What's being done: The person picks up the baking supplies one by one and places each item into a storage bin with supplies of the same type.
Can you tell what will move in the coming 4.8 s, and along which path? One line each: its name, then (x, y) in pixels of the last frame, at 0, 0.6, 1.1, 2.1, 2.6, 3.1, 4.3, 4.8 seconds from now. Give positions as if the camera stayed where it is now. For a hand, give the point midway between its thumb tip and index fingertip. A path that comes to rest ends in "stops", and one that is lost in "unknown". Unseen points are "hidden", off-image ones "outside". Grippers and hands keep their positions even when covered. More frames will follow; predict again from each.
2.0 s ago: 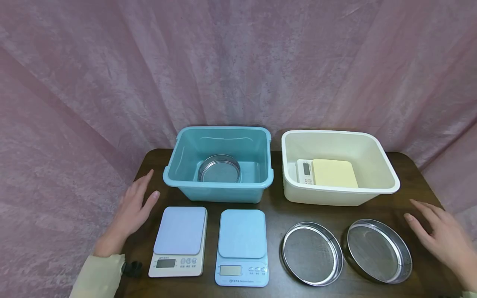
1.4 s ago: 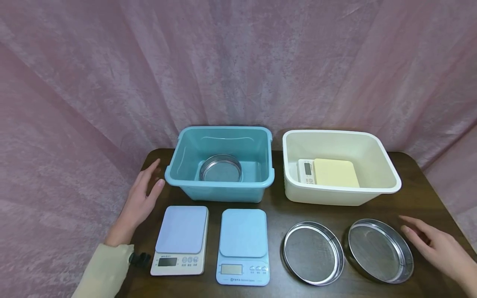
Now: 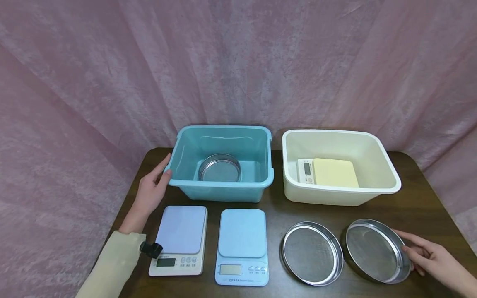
round metal mesh sieve: (377, 251) (380, 252) (383, 244) (367, 212) (357, 203) (350, 193) (325, 176) (317, 168)
right hand: (390, 238) (398, 239) (401, 229) (390, 199) (383, 192) (374, 183) (351, 163) (341, 154)

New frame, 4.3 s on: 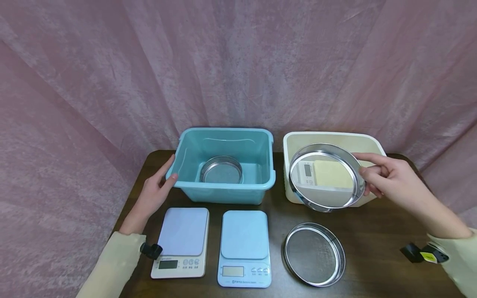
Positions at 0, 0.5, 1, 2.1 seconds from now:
round metal mesh sieve: (326, 177) (318, 170) (311, 158) (279, 146)
right hand: (351, 165) (342, 155) (335, 145) (302, 132)

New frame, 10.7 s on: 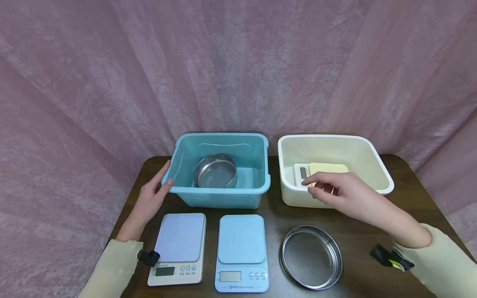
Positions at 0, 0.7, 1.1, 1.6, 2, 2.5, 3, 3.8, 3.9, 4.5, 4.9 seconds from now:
right hand: (305, 190) (317, 209) (321, 217) (326, 223) (330, 229) (329, 236) (327, 239) (326, 242) (328, 243) (334, 243) (337, 242)

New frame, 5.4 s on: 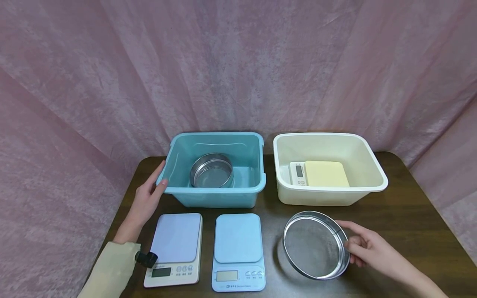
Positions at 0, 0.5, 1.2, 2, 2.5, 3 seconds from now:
round metal mesh sieve: (316, 245) (320, 238) (319, 223) (309, 201) (303, 182) (301, 169)
right hand: (334, 233) (341, 227) (341, 211) (334, 189) (328, 174) (326, 161)

